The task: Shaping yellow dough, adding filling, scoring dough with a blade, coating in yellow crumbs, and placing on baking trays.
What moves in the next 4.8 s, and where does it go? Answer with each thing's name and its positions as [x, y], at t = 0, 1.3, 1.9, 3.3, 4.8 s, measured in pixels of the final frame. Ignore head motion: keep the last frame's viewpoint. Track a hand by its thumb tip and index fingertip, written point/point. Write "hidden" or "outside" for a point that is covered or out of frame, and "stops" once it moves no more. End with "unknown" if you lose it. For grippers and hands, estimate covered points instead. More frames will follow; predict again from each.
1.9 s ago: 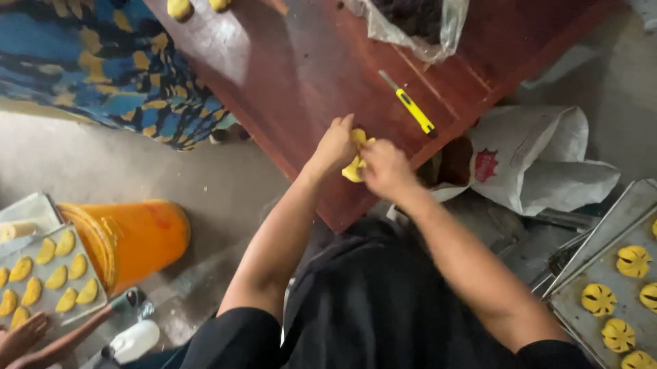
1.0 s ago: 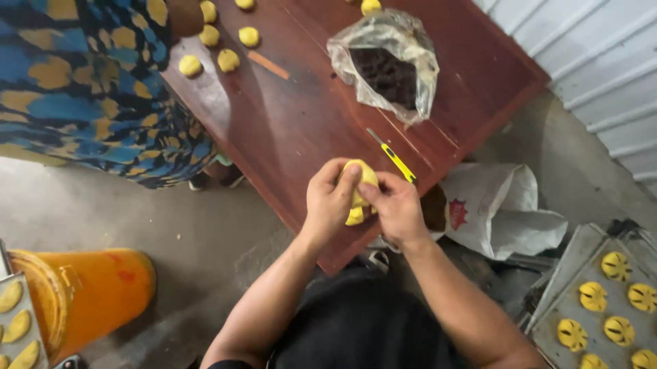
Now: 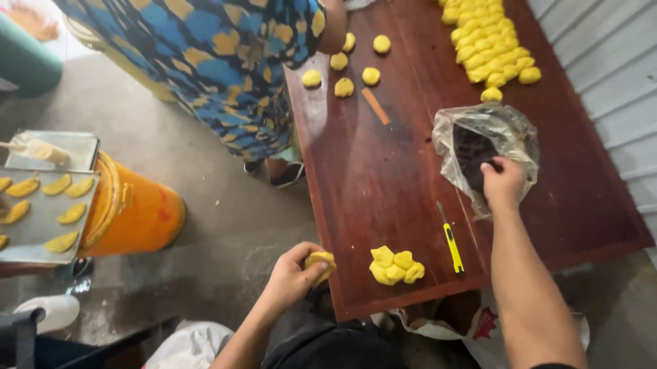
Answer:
yellow dough piece: [320, 265] [409, 223] [399, 231] [400, 240] [360, 231]
lump of dark filling: [494, 165] [418, 231] [404, 228] [400, 239] hidden
left hand: [323, 267]/[325, 259] [421, 232]/[418, 209] [404, 232]/[402, 215] [406, 246]/[406, 218] [354, 233]/[364, 221]
right hand: [486, 168]/[493, 161] [421, 248]/[420, 235] [419, 237]/[423, 225] [425, 249]/[423, 223] [361, 234]/[369, 225]

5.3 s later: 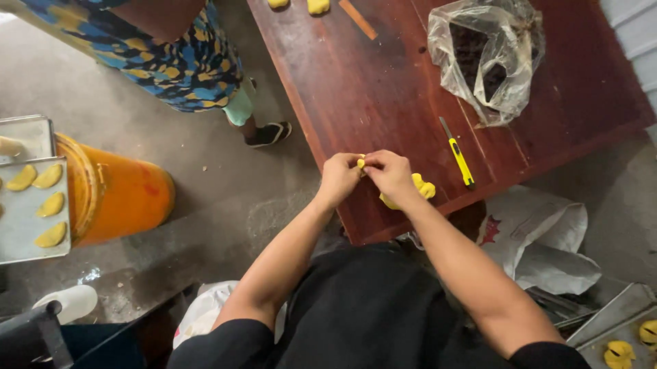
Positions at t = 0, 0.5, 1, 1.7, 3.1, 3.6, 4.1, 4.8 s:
yellow dough piece: [360, 164] [362, 162] [364, 167] [363, 168] [366, 142] [401, 109] [421, 118] [451, 136]
yellow utility knife: [459, 158] [459, 158] [459, 158] hidden [476, 210] [477, 176] [536, 167] [555, 178]
left hand: [361, 170]/[363, 162] [363, 173]/[363, 167] [362, 172]/[360, 169] [367, 174]/[352, 152] [365, 148]/[365, 139] [407, 113]/[394, 93] [422, 119]/[410, 91] [455, 134]/[442, 108]
right hand: [363, 171]/[362, 164] [364, 175]/[364, 167] [364, 173]/[365, 165] [425, 132]/[435, 117] [466, 191]/[470, 179] [452, 164]/[460, 152] [475, 154]/[492, 143] [486, 164]/[493, 160]

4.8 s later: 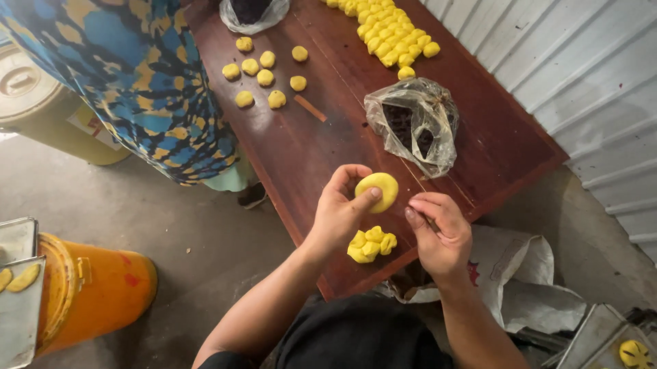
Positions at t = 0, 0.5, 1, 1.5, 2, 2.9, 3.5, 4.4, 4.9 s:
yellow dough piece: [377, 192] [384, 203] [391, 198] [403, 213] [399, 189] [408, 195] [408, 203] [404, 201] [402, 206]
yellow utility knife: [419, 212] [409, 210] [418, 210] [427, 209] [445, 207] [443, 208] [451, 212] [459, 217] [435, 215]
left hand: [378, 190]/[366, 172] [388, 209]/[380, 174] [395, 200]/[387, 175] [408, 221]/[403, 190] [403, 190]/[394, 167] [409, 200]/[396, 185] [415, 213]/[407, 190] [403, 206]/[400, 190] [401, 207]/[397, 188]
right hand: [406, 210]/[409, 206] [402, 211]/[400, 206] [409, 216]/[411, 212] [425, 213]/[422, 207] [441, 211]/[445, 207] [435, 212]/[435, 208] [445, 210]/[446, 206] [455, 219]/[459, 212] [435, 216]/[432, 214]

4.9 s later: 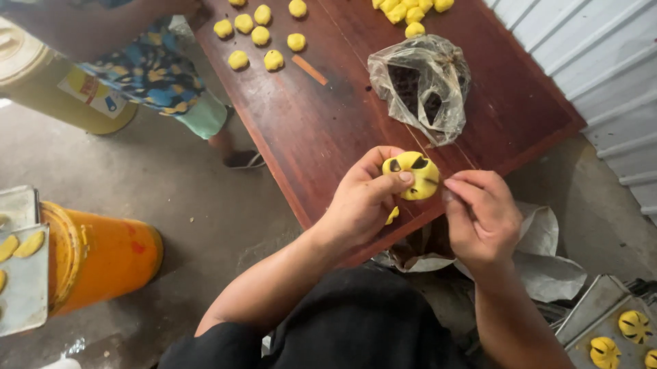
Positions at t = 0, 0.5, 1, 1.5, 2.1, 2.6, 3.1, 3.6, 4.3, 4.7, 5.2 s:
yellow dough piece: [411, 175] [394, 171] [374, 174] [460, 298] outside outside outside hidden hidden hidden hidden
yellow utility knife: [448, 186] [409, 161] [392, 151] stops
yellow dough piece: hidden hidden hidden hidden hidden hidden hidden hidden [360, 207] [348, 171] [390, 132]
left hand: [410, 177]/[405, 156] [364, 149]/[382, 136] [340, 157]/[361, 146] [460, 293]/[461, 269] [441, 310]/[440, 287] [435, 320]/[438, 289] [390, 320]/[382, 299] [360, 235]/[361, 221] [354, 209]/[352, 204] [346, 178]/[345, 175] [379, 130]/[381, 134]
right hand: [446, 187]/[444, 185] [425, 167]/[425, 160] [407, 154]/[409, 139] [438, 298]/[466, 287] outside outside outside [446, 275]/[454, 269] [367, 206]/[371, 197] [373, 180]/[374, 157] [391, 144]/[391, 141]

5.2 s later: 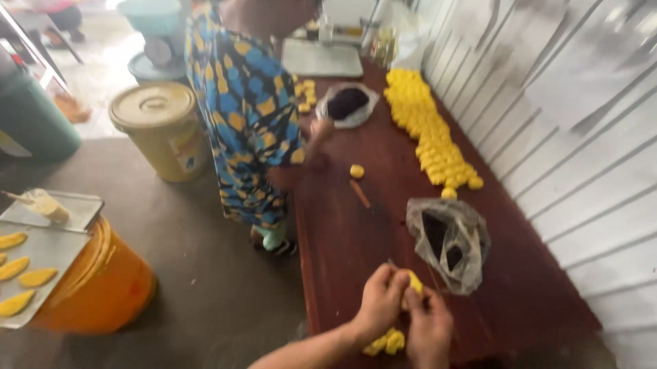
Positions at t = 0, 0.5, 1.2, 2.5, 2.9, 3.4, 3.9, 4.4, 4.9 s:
yellow dough piece: [412, 284] [369, 295] [359, 300] [357, 287] [394, 269] [400, 276] [400, 278] [397, 285] [375, 279]
lump of dark filling: hidden hidden hidden [442, 267] [403, 269] [399, 279] [402, 280] [395, 288] [375, 280]
left hand: [403, 279]/[404, 283] [370, 304]/[371, 295] [358, 307]/[362, 301] [352, 289]/[360, 284] [388, 263]/[393, 258] [398, 270]/[398, 262] [399, 274]/[401, 265] [392, 294]/[398, 271] [367, 296]/[378, 266]
right hand: [410, 295]/[411, 291] [416, 288]/[425, 280] [432, 246]/[435, 246] [447, 279]/[444, 260] [400, 279]/[408, 267] [417, 286]/[431, 270] [409, 312]/[421, 279] [393, 291]/[402, 282] [379, 302]/[381, 273]

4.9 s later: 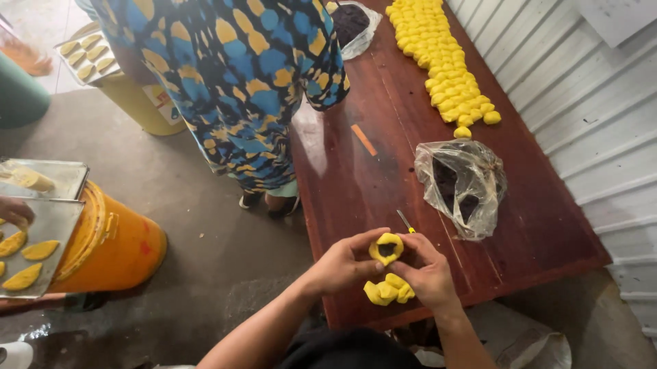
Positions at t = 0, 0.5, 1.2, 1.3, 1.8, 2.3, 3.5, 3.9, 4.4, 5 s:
yellow utility knife: [411, 230] [411, 230] [411, 230] [411, 230] [411, 230] [421, 249] [469, 285] [470, 269] [498, 262] [488, 259]
yellow dough piece: [386, 248] [367, 252] [364, 255] [364, 255] [364, 261] [357, 256] [365, 258] [381, 248] [402, 254] [412, 257]
left hand: [379, 269]/[390, 234] [362, 259]/[365, 251] [362, 266]/[363, 258] [365, 268]/[366, 260] [361, 264]/[359, 261] [353, 269]/[357, 258] [364, 261]/[361, 254] [382, 250]/[376, 228] [404, 256]/[399, 231] [417, 259]/[413, 243]
right hand: [390, 270]/[392, 239] [366, 258]/[372, 251] [361, 274]/[364, 260] [364, 269]/[365, 261] [366, 269]/[366, 260] [411, 263]/[415, 249] [442, 271]/[444, 265] [434, 270]/[440, 263] [425, 265]/[423, 259] [429, 269]/[429, 266]

